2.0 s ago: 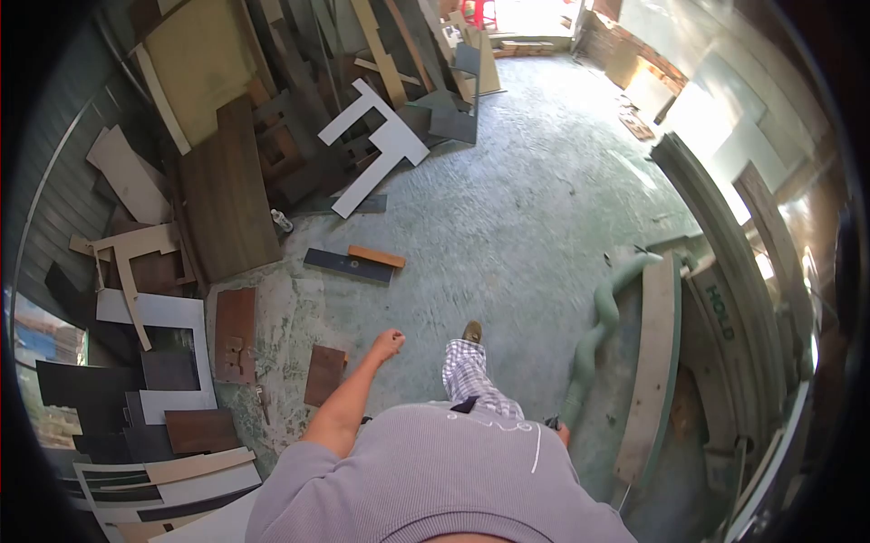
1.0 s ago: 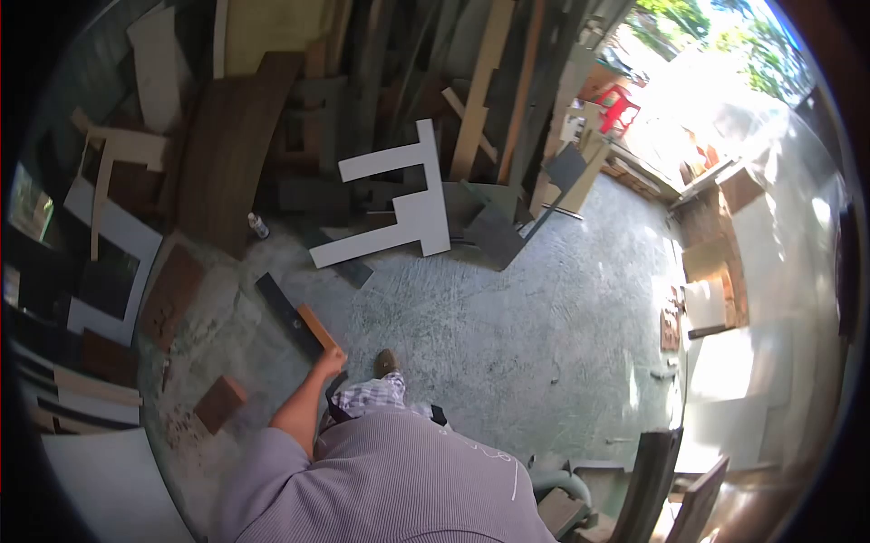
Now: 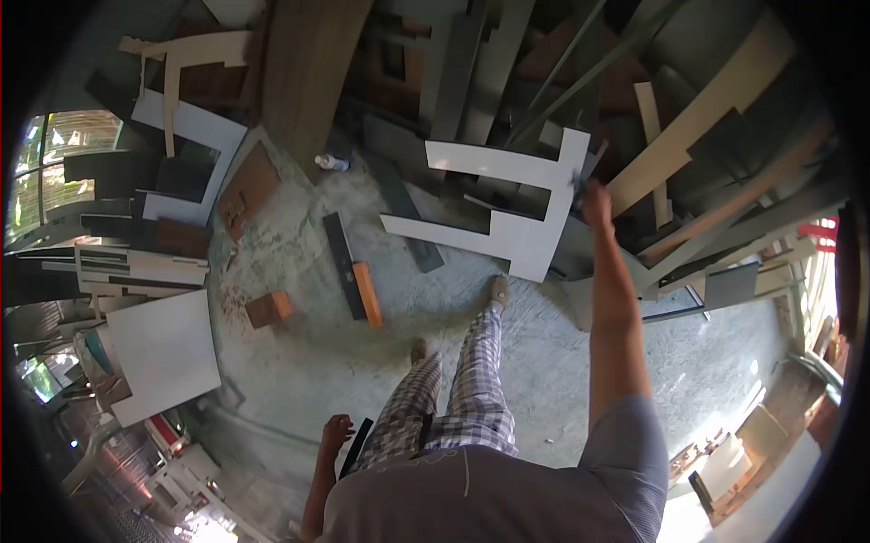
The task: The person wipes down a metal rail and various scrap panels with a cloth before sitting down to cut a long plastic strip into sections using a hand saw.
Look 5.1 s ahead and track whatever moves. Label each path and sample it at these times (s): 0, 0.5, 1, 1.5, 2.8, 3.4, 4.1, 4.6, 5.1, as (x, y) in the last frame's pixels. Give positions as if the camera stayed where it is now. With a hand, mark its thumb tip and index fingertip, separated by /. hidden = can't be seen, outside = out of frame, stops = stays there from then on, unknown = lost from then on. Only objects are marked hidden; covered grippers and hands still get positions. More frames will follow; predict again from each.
white F-shaped cutout panel: (523, 228) (524, 231) (519, 246) (479, 278) (531, 490) (593, 504) (610, 526) (638, 480) (615, 518)
gray-blue wiping cloth: (580, 185) (569, 120) (564, 186) hidden outside outside outside outside outside
left hand: (346, 419)/(348, 418) (367, 457)/(368, 456) (369, 427)/(368, 421) (434, 352)/(445, 305) outside outside outside outside outside
right hand: (583, 192)/(586, 185) (580, 122)/(581, 118) (569, 208)/(573, 191) (512, 344)/(514, 341) outside outside outside outside outside

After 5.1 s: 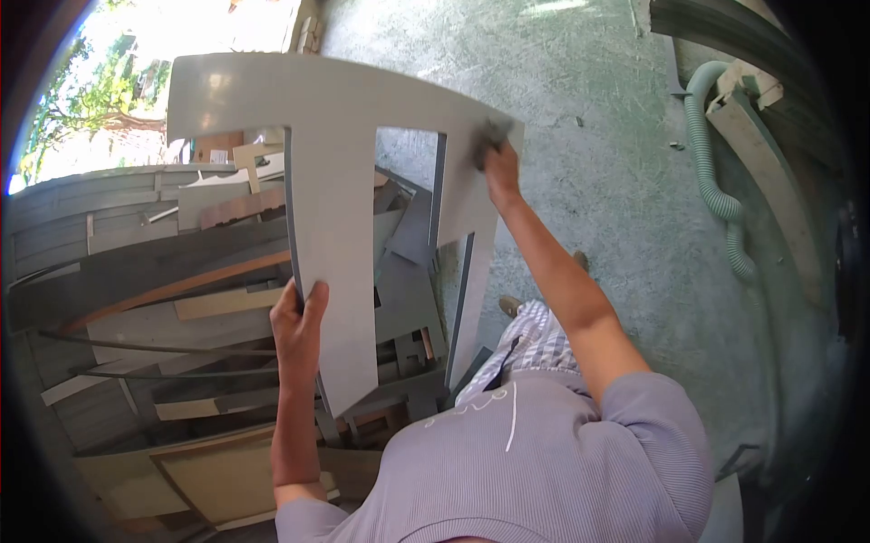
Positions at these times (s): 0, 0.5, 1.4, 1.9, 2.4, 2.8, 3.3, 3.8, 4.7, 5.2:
white F-shaped cutout panel: (353, 190) (339, 170) (404, 184) (426, 264) (443, 271) (434, 237) (437, 227) (438, 238) (432, 295) (396, 372)
gray-blue wiping cloth: (487, 138) (487, 165) (600, 264) (622, 260) (620, 232) (585, 185) (538, 165) (349, 178) hidden hidden
left hand: (320, 282)/(324, 280) (314, 237)/(317, 228) (355, 265)/(354, 259) (407, 330)/(404, 327) (422, 315)/(417, 317) (415, 275)/(408, 273) (408, 262)/(403, 260) (417, 268)/(414, 265) (412, 319)/(408, 321) (387, 397)/(382, 395)
right hand: (489, 144)/(483, 135) (488, 175)/(487, 160) (600, 254)/(593, 253) (627, 256)/(628, 256) (618, 240)/(620, 236) (579, 183)/(591, 179) (527, 160)/(547, 161) (358, 186)/(337, 180) (364, 273)/(360, 275) (347, 373)/(347, 373)

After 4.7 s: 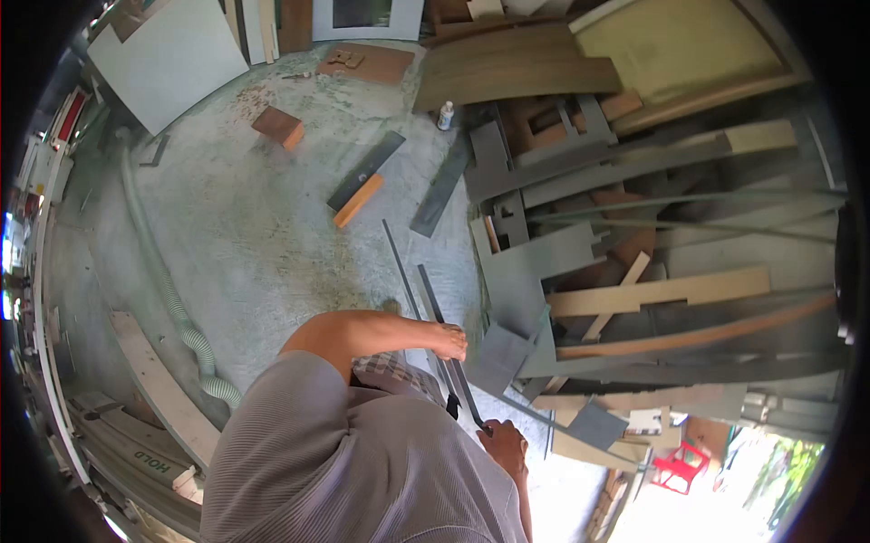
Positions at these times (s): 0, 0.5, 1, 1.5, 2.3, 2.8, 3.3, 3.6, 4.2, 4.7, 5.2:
white F-shaped cutout panel: (446, 356) (487, 260) (508, 188) (514, 157) (544, 153) (538, 180) (552, 247) stops
gray-blue wiping cloth: hidden hidden hidden hidden hidden hidden hidden hidden (519, 448) (534, 482) (482, 542)
left hand: (449, 358)/(454, 354) (485, 243)/(493, 242) (517, 170)/(521, 170) (523, 140)/(528, 144) (553, 151)/(558, 153) (566, 165)/(573, 163) (512, 162)/(512, 159) (484, 187)/(488, 184) (524, 451)/(511, 459) (541, 479)/(524, 488) outside
right hand: (478, 435)/(489, 426) (516, 312)/(521, 306) (548, 205)/(548, 208) (549, 162)/(548, 165) (587, 141)/(591, 147) (418, 258)/(412, 266) (367, 246)/(359, 253) (412, 352)/(404, 354) (517, 453)/(528, 465) (533, 480)/(538, 487) (481, 541)/(483, 541)

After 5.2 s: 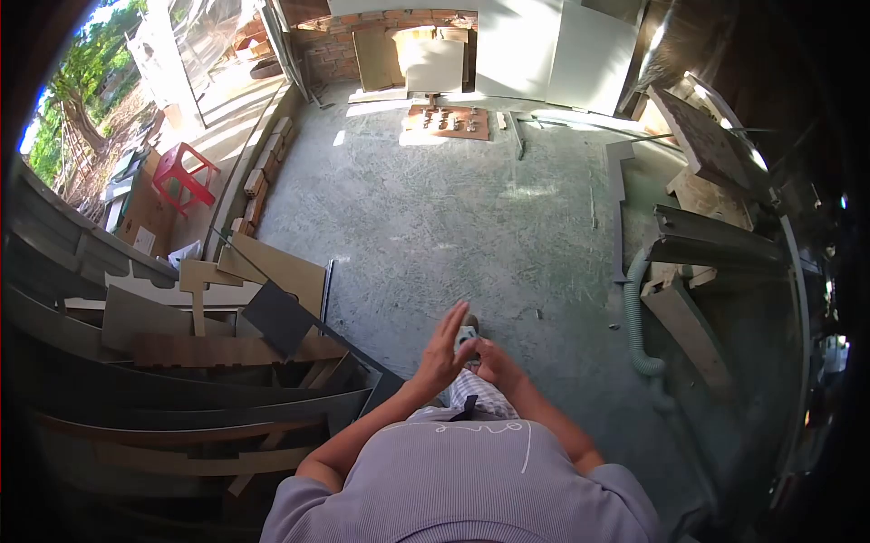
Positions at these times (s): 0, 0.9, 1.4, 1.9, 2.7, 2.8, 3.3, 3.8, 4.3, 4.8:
gray-blue wiping cloth: (466, 339) (385, 177) (289, 172) (275, 213) (224, 238) (224, 237) (210, 231) (197, 228) (189, 290) (179, 359)
long dark gray panel with square plates: (279, 318) (279, 318) (279, 318) (279, 318) (289, 323) (289, 323) (279, 319) (276, 341) (299, 391) (298, 415)
left hand: (472, 337)/(464, 307) (356, 327)/(363, 336) (289, 288)/(295, 292) (387, 301)/(392, 297) (396, 211)/(400, 208) (391, 211)/(396, 211) (391, 224)/(399, 224) (366, 307)/(373, 308) (334, 364)/(334, 348) (335, 412)/(322, 391)
right hand: (469, 348)/(463, 339) (387, 167)/(385, 170) (286, 165)/(286, 170) (267, 207)/(272, 212) (213, 238)/(215, 239) (213, 239)/(215, 239) (202, 229)/(198, 234) (173, 228)/(173, 234) (158, 288)/(153, 291) (140, 364)/(140, 358)

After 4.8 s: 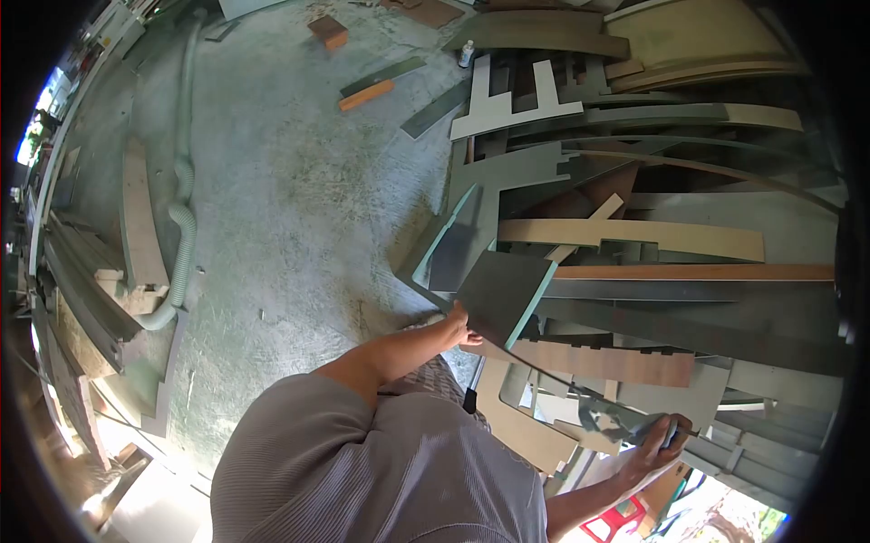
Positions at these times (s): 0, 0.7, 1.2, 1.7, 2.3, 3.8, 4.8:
gray-blue wiping cloth: (612, 417) (652, 331) (672, 238) (647, 133) (701, 221) hidden outside
long dark gray panel with square plates: (504, 296) (504, 232) (507, 175) (526, 138) (582, 185) (569, 184) (569, 184)
left hand: (460, 294)/(471, 318) (473, 250)/(493, 260) (483, 194)/(500, 204) (496, 142)/(513, 157) (372, 157)/(374, 174) (520, 290)/(520, 276) (474, 407)/(470, 399)
right hand: (668, 419)/(668, 418) (704, 355)/(700, 348) (731, 252)/(716, 258) (692, 119)/(694, 136) (723, 217)/(718, 223) (468, 452)/(465, 451) outside

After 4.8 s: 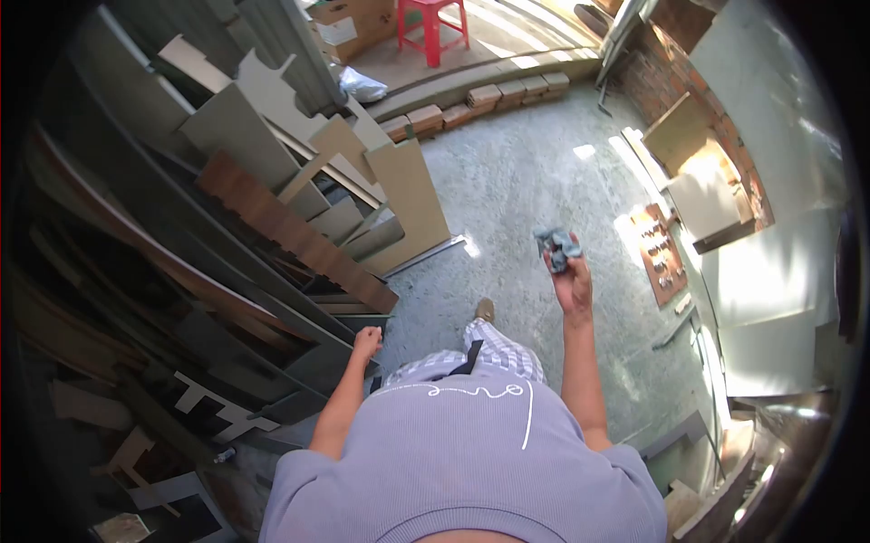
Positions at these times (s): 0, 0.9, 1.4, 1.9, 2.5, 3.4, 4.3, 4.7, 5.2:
gray-blue wiping cloth: (559, 248) (563, 125) (520, 64) (506, 38) (494, 19) outside outside stops
left hand: (379, 329)/(379, 333) (560, 115)/(560, 121) (515, 63)/(512, 61) (408, 75)/(405, 83) (406, 39)/(405, 47) outside outside outside outside
right hand: (570, 258)/(573, 235) (574, 118)/(563, 124) (517, 54)/(509, 62) (558, 70)/(560, 72) (487, 14)/(489, 20) outside outside stops

